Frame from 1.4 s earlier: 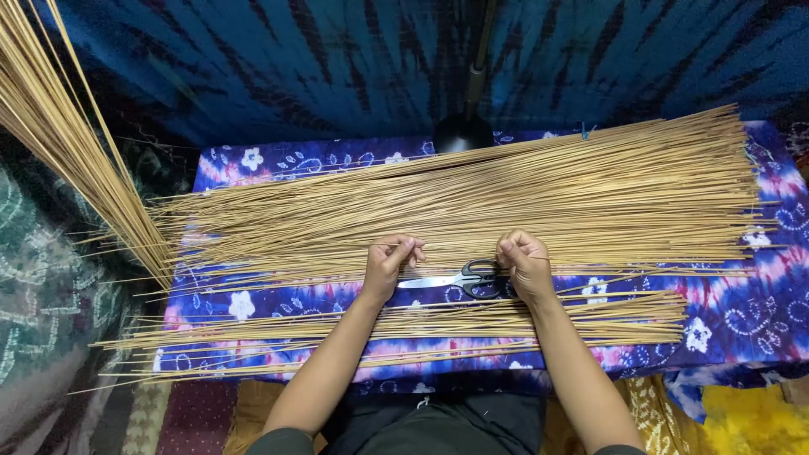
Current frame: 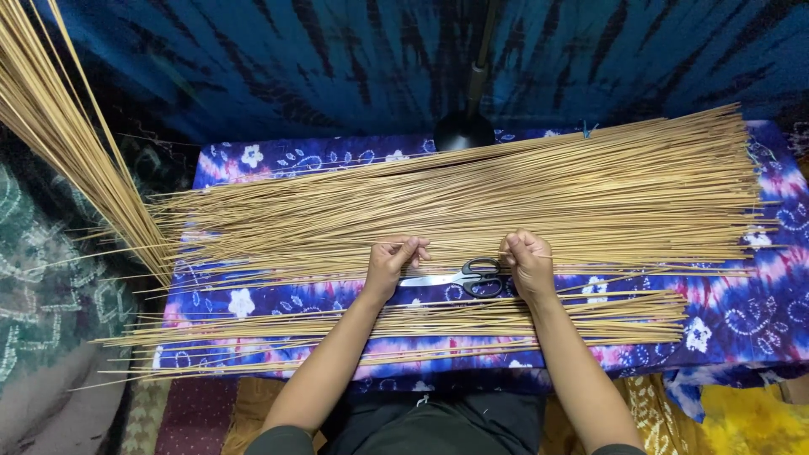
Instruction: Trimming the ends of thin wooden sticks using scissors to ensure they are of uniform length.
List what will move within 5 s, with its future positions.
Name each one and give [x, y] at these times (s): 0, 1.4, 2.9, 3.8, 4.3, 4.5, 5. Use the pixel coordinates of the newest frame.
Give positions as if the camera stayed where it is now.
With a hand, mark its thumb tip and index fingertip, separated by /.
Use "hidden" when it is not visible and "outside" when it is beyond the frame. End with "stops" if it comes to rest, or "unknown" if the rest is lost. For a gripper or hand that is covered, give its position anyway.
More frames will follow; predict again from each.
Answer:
single thin wooden stick: [455, 245] [451, 242] [432, 247] [422, 252] [421, 263] [412, 263] [384, 325]
left hand: [416, 237]/[427, 240] [411, 235]/[424, 235] [413, 242]/[424, 244] [374, 244]/[386, 247] [403, 255]/[416, 258] [382, 257]/[395, 258] [380, 325]/[395, 322]
right hand: [509, 232]/[515, 256] [509, 237]/[505, 232] [590, 234]/[574, 237] [567, 246]/[552, 242] [530, 253]/[520, 252] [571, 253]/[555, 251] [547, 328]/[553, 311]

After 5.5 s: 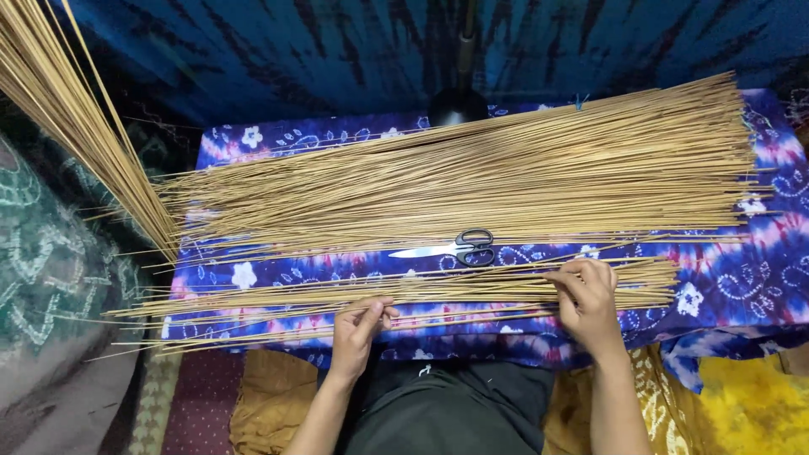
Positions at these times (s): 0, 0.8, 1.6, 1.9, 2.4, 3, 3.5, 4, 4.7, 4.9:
small bundle of thin wooden sticks: [411, 298] [411, 298] [419, 297] [418, 298] [414, 297] [415, 304] [417, 303] [429, 297] [448, 297] [433, 301]
left hand: [379, 308]/[391, 300] [390, 304]/[388, 293] [427, 327]/[423, 288] [428, 333]/[424, 289] [420, 307]/[422, 290] [428, 315]/[424, 303] [431, 315]/[432, 296] [436, 306]/[437, 293] [501, 294]/[501, 290] [529, 291]/[528, 292]
right hand: [559, 287]/[547, 276] [541, 284]/[534, 284] [519, 320]/[518, 283] [517, 324]/[515, 285] [521, 303]/[516, 289] [523, 313]/[521, 298] [519, 313]/[515, 290] [535, 306]/[528, 287] [616, 295]/[618, 282] [601, 296]/[601, 282]

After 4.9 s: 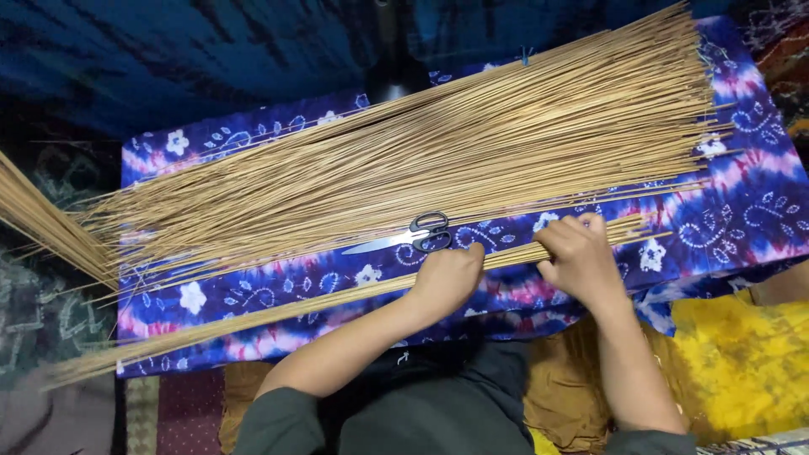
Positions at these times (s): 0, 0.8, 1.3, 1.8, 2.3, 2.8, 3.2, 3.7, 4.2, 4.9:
small bundle of thin wooden sticks: [367, 291] [362, 300] [361, 300] [352, 303] [333, 305] [350, 280] [423, 274] [414, 271] [419, 273] [416, 280]
left hand: [471, 264]/[470, 265] [503, 262]/[493, 266] [507, 268]/[497, 272] [512, 271]/[501, 273] [514, 266]/[508, 276] [406, 276]/[405, 269] [422, 269]/[419, 273] [362, 281]/[357, 275] [376, 278]/[371, 274] [376, 292]/[368, 285]
right hand: [542, 258]/[539, 245] [675, 202]/[598, 180] [686, 202]/[605, 191] [673, 208]/[595, 202] [562, 280]/[559, 264] [603, 231]/[613, 245] [476, 281]/[474, 263] [497, 267]/[503, 259] [447, 283]/[456, 273] [429, 286]/[445, 278]

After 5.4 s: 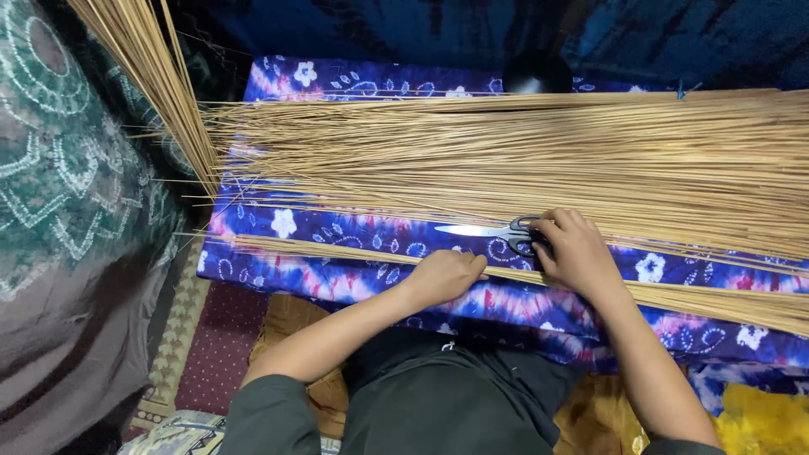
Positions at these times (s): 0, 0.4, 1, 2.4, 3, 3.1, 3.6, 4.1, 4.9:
black-handled scissors: [504, 233] [517, 225] [553, 204] [295, 263] [258, 294] [254, 293] [251, 284] [261, 285] [382, 227]
small bundle of thin wooden sticks: [521, 276] [520, 272] [503, 267] [406, 268] [392, 268] [391, 268] [389, 270] [387, 271] [428, 278]
left hand: [481, 271]/[472, 269] [479, 266]/[472, 267] [479, 268]/[478, 256] [191, 256]/[194, 254] [183, 255]/[186, 255] [184, 256]/[185, 255] [179, 255]/[185, 257] [166, 257]/[177, 259] [203, 247]/[209, 232]
right hand: [536, 251]/[534, 228] [548, 243]/[544, 225] [540, 227]/[542, 209] [272, 272]/[254, 310] [221, 305]/[221, 339] [215, 305]/[218, 336] [206, 304]/[213, 326] [218, 302]/[220, 325] [343, 248]/[345, 276]

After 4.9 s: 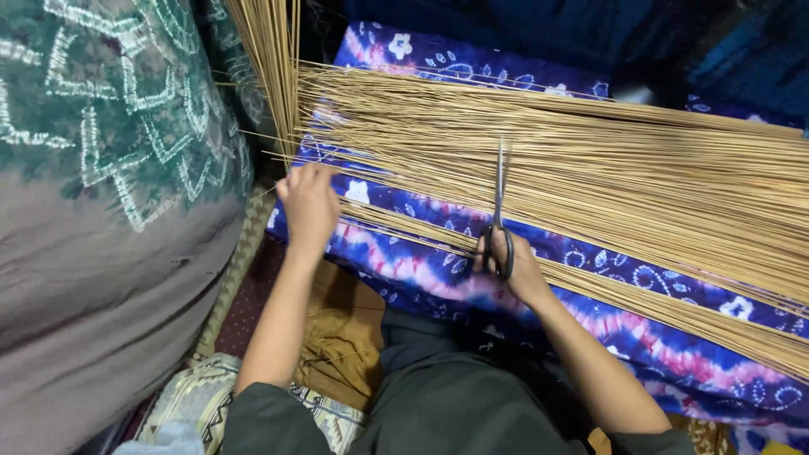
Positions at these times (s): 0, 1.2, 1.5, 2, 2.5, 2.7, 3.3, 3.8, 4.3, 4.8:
black-handled scissors: [498, 215] [323, 228] [324, 225] [325, 225] [370, 223] [368, 228] [340, 248] [332, 246] [330, 236] [330, 236]
small bundle of thin wooden sticks: [575, 281] [534, 264] [533, 264] [533, 263] [535, 264] [541, 267] [547, 273] [549, 271] [553, 273] [557, 274]
left hand: [327, 189]/[337, 176] [314, 182]/[316, 182] [302, 184]/[312, 179] [298, 183]/[305, 186] [299, 186]/[307, 170] [314, 196]/[318, 189] [317, 194]/[315, 190] [311, 191]/[310, 190] [311, 199]/[314, 197] [317, 192]/[318, 184]
right hand: [487, 228]/[474, 255] [329, 233]/[324, 270] [326, 232]/[325, 266] [326, 236]/[330, 264] [372, 237]/[367, 268] [372, 236]/[368, 272] [341, 260]/[343, 292] [330, 258]/[336, 289] [324, 252]/[330, 280] [324, 254]/[330, 281]

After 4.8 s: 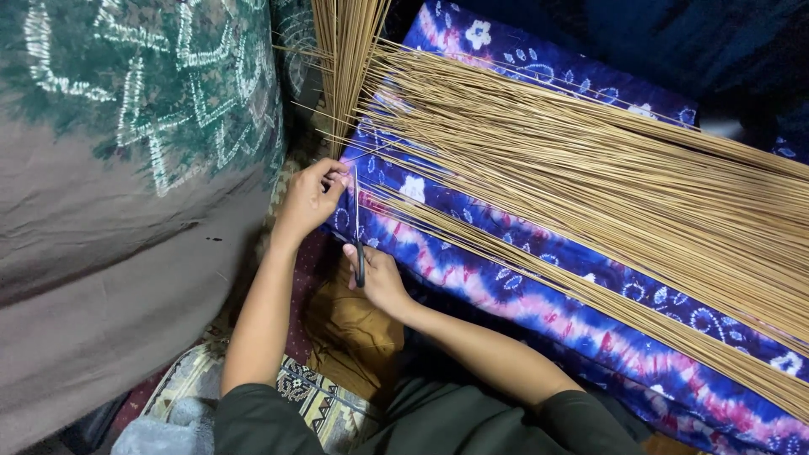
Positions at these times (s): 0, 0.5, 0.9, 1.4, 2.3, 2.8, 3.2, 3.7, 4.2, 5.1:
black-handled scissors: [358, 231] [357, 233] [355, 233] [358, 229] [530, 226] [689, 219] [714, 247] stops
small bundle of thin wooden sticks: [576, 287] [577, 286] [576, 286] [575, 285] [592, 312] [592, 312] [592, 312] [598, 308] stops
left hand: [345, 183]/[347, 174] [347, 184]/[350, 184] [343, 184]/[347, 185] [347, 187]/[351, 189] [386, 171]/[386, 155] [548, 205]/[556, 199] [599, 303]/[609, 285] [588, 286]/[590, 276] [585, 282]/[591, 273] [598, 280]/[596, 272]
right hand: [346, 249]/[350, 277] [346, 250]/[350, 277] [346, 251]/[351, 277] [346, 246]/[352, 275] [525, 264]/[532, 262] [677, 254]/[691, 237] [705, 293]/[708, 284] [680, 345]/[688, 326] [681, 344]/[691, 332] [686, 338]/[691, 330]

